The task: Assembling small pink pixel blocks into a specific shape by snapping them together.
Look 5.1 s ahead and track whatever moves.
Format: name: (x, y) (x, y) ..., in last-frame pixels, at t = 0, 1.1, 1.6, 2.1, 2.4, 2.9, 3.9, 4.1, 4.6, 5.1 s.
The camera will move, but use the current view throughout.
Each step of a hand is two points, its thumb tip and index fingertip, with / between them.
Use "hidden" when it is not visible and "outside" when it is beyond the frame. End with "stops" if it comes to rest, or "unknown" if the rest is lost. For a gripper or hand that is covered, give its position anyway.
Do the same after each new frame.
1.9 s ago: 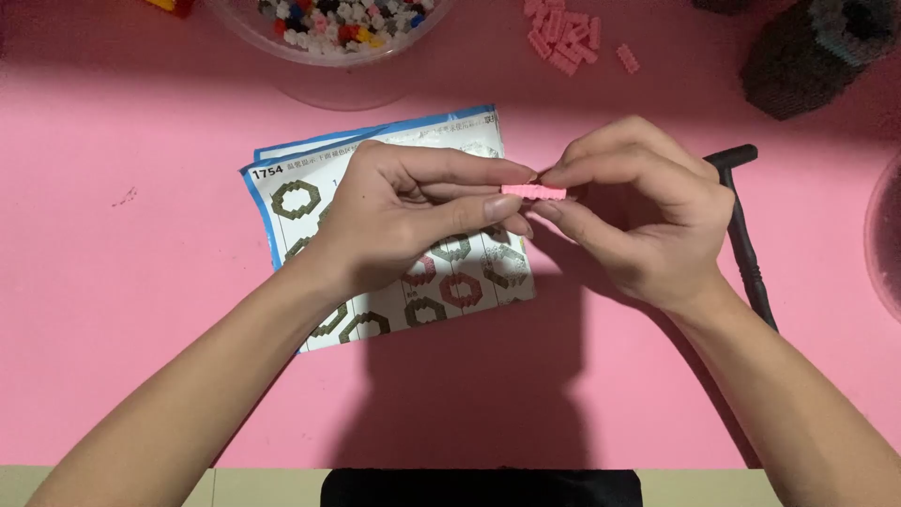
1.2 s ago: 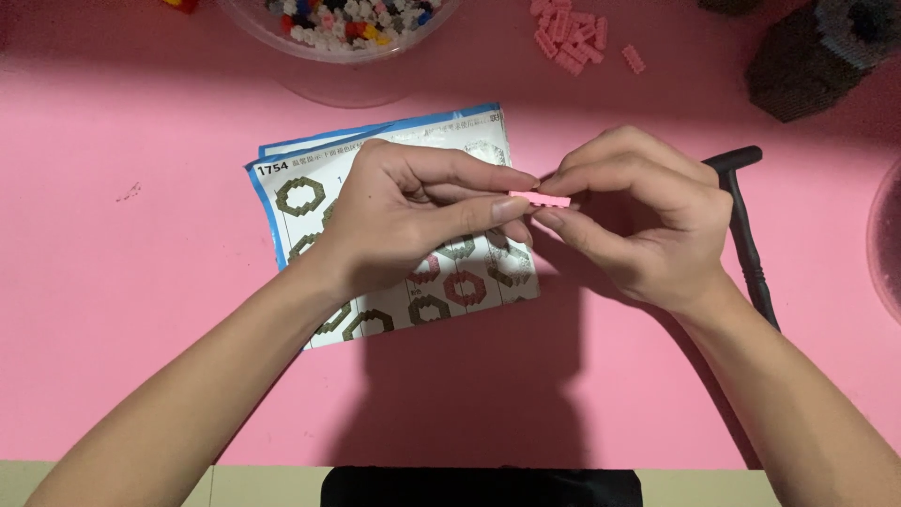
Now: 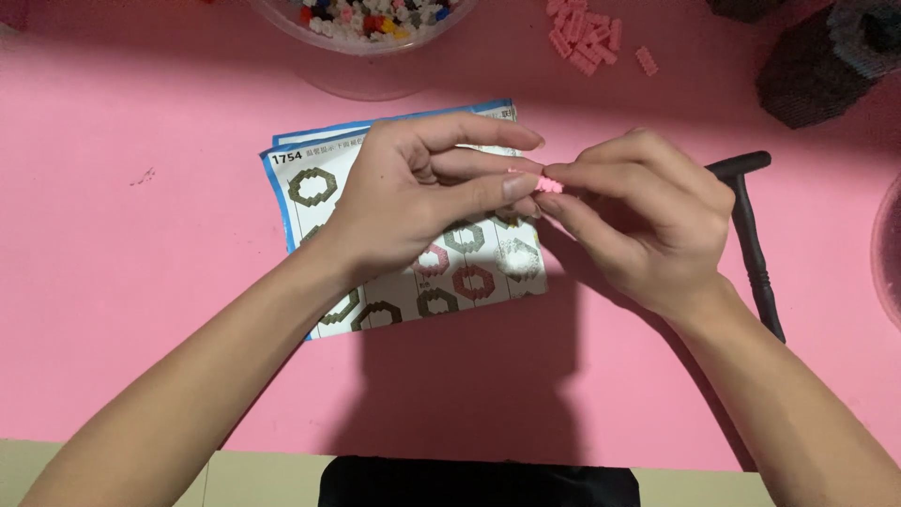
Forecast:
strip of joined pink pixel blocks: (535, 180) (495, 112) (478, 110) (490, 123) (490, 122) (478, 124) (458, 99) (455, 103) (447, 117) (473, 120)
small pink pixel block: hidden hidden hidden hidden hidden hidden (614, 82) (565, 162) (555, 173) (564, 167)
left hand: (529, 187)/(541, 149) (479, 113)/(497, 92) (478, 111)/(495, 93) (483, 130)/(494, 112) (483, 127)/(492, 118) (478, 129)/(485, 87) (450, 91)/(481, 61) (455, 95)/(476, 66) (471, 111)/(480, 77) (495, 147)/(490, 126)
right hand: (538, 186)/(554, 169) (591, 159)/(582, 180) (557, 175)/(594, 226) (653, 100)/(662, 76) (689, 93)/(684, 125) outside (621, 42)/(638, 48) (552, 169)/(560, 159) (533, 194)/(540, 166) (543, 187)/(556, 155)

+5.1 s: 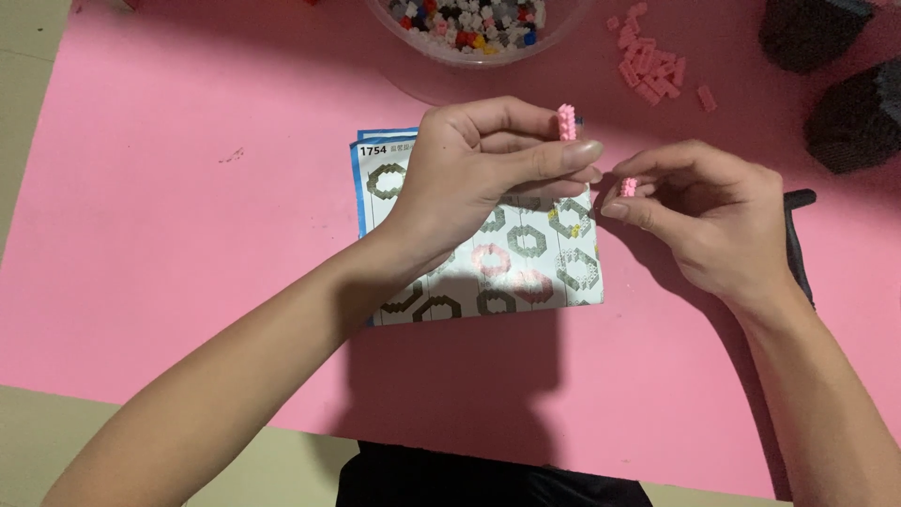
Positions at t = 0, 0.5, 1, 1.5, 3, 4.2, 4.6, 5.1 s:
strip of joined pink pixel blocks: (567, 132) (586, 161) (590, 171) (584, 169) (588, 143) (552, 131) (532, 95) (558, 113)
small pink pixel block: (628, 187) (616, 202) (604, 207) (593, 213) (616, 190) (597, 195) (590, 198) (588, 198)
left hand: (589, 158)/(578, 141) (609, 189)/(590, 182) (609, 198)/(599, 181) (608, 199)/(586, 182) (594, 169)/(588, 155) (553, 104)/(556, 91) (516, 73)/(535, 61) (569, 117)/(562, 70)
right hand: (605, 204)/(621, 176) (590, 206)/(620, 187) (575, 208)/(604, 186) (587, 213)/(603, 190) (602, 195)/(628, 176) (586, 200)/(602, 182) (585, 201)/(596, 186) (580, 202)/(592, 184)

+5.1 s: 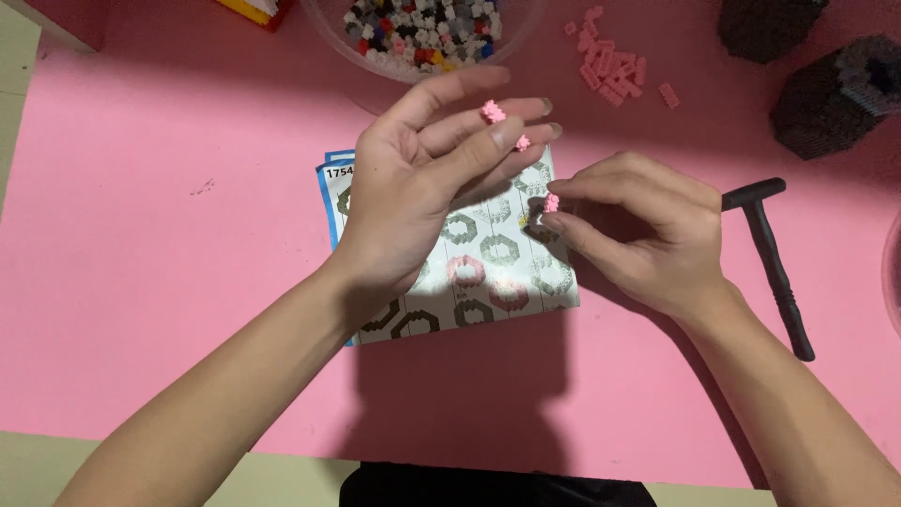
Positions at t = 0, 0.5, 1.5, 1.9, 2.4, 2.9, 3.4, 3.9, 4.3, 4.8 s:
strip of joined pink pixel blocks: (507, 127) (520, 140) (543, 176) (543, 180) (544, 180) (544, 179) (536, 185) (531, 188) (529, 178) (537, 175)
left hand: (514, 131)/(510, 83) (523, 141)/(536, 108) (554, 173)/(573, 183) (554, 178)/(571, 182) (554, 180)/(568, 183) (553, 181)/(570, 182) (547, 182)/(561, 192) (543, 184)/(550, 193) (540, 172)/(550, 183) (547, 175)/(558, 209)
right hand: (544, 209)/(553, 191) (555, 207)/(564, 186) (558, 211)/(567, 188) (555, 212)/(560, 190) (557, 211)/(563, 188) (554, 210)/(560, 190) (546, 216)/(553, 202) (531, 216)/(544, 208) (535, 204)/(539, 192) (544, 202)/(551, 191)

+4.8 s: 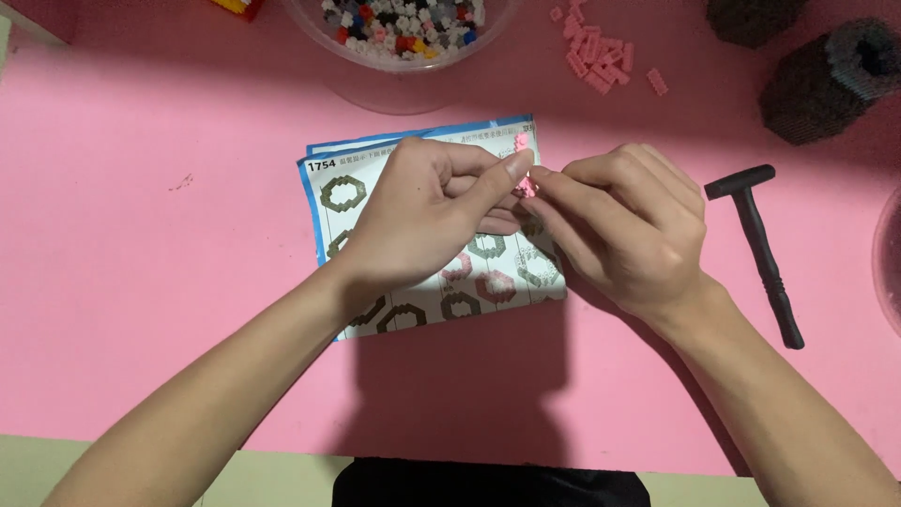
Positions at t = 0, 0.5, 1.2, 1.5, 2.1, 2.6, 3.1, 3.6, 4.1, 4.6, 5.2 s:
strip of joined pink pixel blocks: (522, 163) (520, 160) (550, 163) (550, 181) (539, 193) (543, 198) (541, 171) (514, 134) (492, 116) (509, 138) (500, 131)
small pink pixel block: (529, 187) (527, 183) (562, 169) (566, 183) (554, 195) (559, 198) (566, 179) (541, 143) (519, 123) (538, 146) (530, 130)
left hand: (532, 162)/(545, 197) (527, 156)/(543, 190) (551, 182)/(563, 167) (551, 200)/(551, 175) (536, 202)/(543, 192) (541, 203)/(546, 195) (545, 182)/(545, 182) (516, 137)/(510, 139) (507, 122)/(492, 84) (523, 145)/(517, 136) (514, 142)/(507, 128)
right hand: (530, 191)/(537, 179) (521, 200)/(535, 182) (557, 175)/(569, 164) (557, 181)/(580, 176) (539, 197)/(549, 185) (544, 198)/(555, 188) (551, 192)/(569, 170) (544, 176)/(550, 160) (543, 176)/(549, 184) (533, 187)/(545, 197) (530, 195)/(545, 208)

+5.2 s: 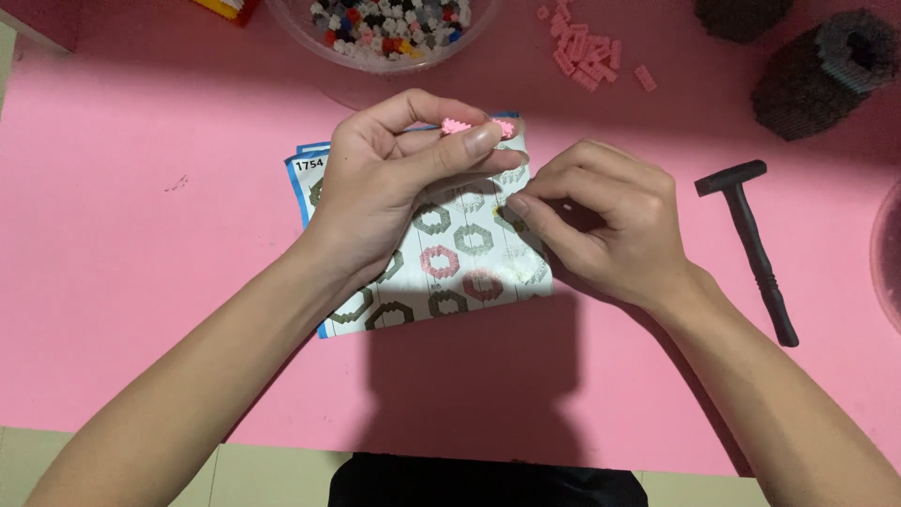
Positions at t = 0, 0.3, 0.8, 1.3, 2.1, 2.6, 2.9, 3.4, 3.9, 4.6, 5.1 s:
strip of joined pink pixel blocks: (476, 130) (471, 122) (478, 134) (477, 128) (465, 120) (451, 119) (471, 130) (482, 145) (496, 155) (500, 168) (499, 169)
small pink pixel block: (505, 128) (500, 129) (504, 143) (499, 137) (487, 128) (468, 136) (487, 150) (508, 159) (515, 176) (513, 188) (511, 190)
tiny pink pixel block: (542, 11) (542, 11) (542, 11) (554, 75) (575, 195) hidden hidden hidden (556, 185) (527, 198) (521, 203)
left hand: (489, 140)/(484, 127) (483, 130)/(475, 120) (489, 143)/(484, 129) (478, 122)/(493, 114) (469, 110)/(483, 107) (456, 100)/(470, 107) (480, 122)/(491, 95) (500, 154)/(511, 137) (508, 165)/(517, 143) (511, 158)/(520, 165) (509, 161)/(512, 169)
right hand: (511, 193)/(527, 206) (506, 196)/(525, 204) (635, 74)/(645, 70) (546, 21)/(546, 12) (562, 211)/(581, 195) (557, 192)/(558, 181) (553, 199)/(554, 185) (553, 201)/(557, 183) (555, 201)/(556, 179) (517, 208)/(529, 180) (515, 217)/(520, 198)

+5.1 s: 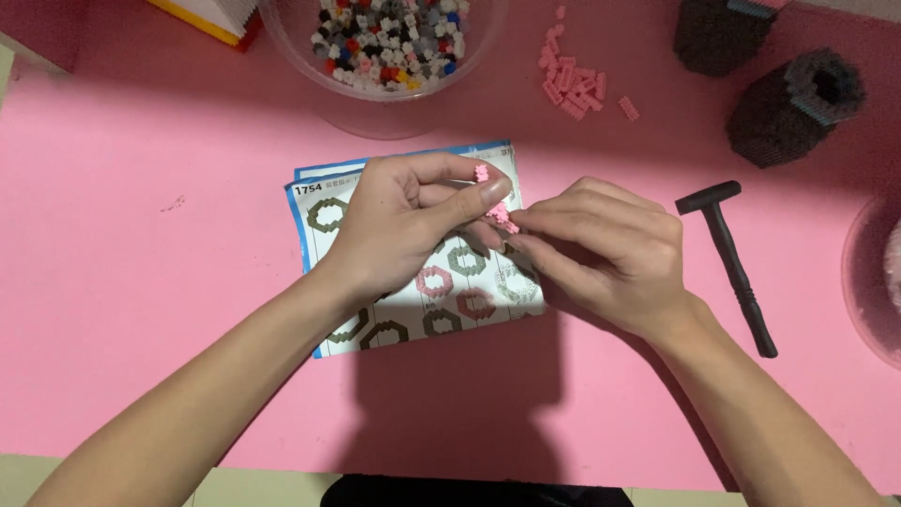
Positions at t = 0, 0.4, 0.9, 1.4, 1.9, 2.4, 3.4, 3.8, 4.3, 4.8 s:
strip of joined pink pixel blocks: (491, 194) (495, 201) (496, 206) (496, 208) (496, 209) (494, 211) (504, 193) (504, 190) (502, 195) (518, 193)
small pink pixel block: (503, 214) (504, 222) (506, 226) (503, 230) (503, 231) (500, 232) (509, 217) (509, 215) (505, 219) hidden
tiny pink pixel block: (512, 227) (518, 225) (514, 229) (511, 232) (512, 233) (506, 236) (515, 221) (516, 217) (510, 221) (538, 209)
left hand: (501, 187)/(504, 194) (506, 195)/(513, 203) (510, 201)/(514, 205) (510, 204)/(514, 205) (508, 204)/(512, 209) (508, 206)/(512, 206) (512, 197)/(519, 222) (511, 194)/(522, 213) (508, 197)/(520, 220) (524, 207)/(529, 200)
right hand: (507, 240)/(512, 222) (520, 230)/(520, 222) (517, 236)/(514, 228) (513, 241)/(513, 230) (516, 240)/(515, 229) (509, 232)/(513, 231) (510, 222)/(519, 216) (515, 226)/(513, 205) (508, 231)/(505, 213) (538, 218)/(540, 216)

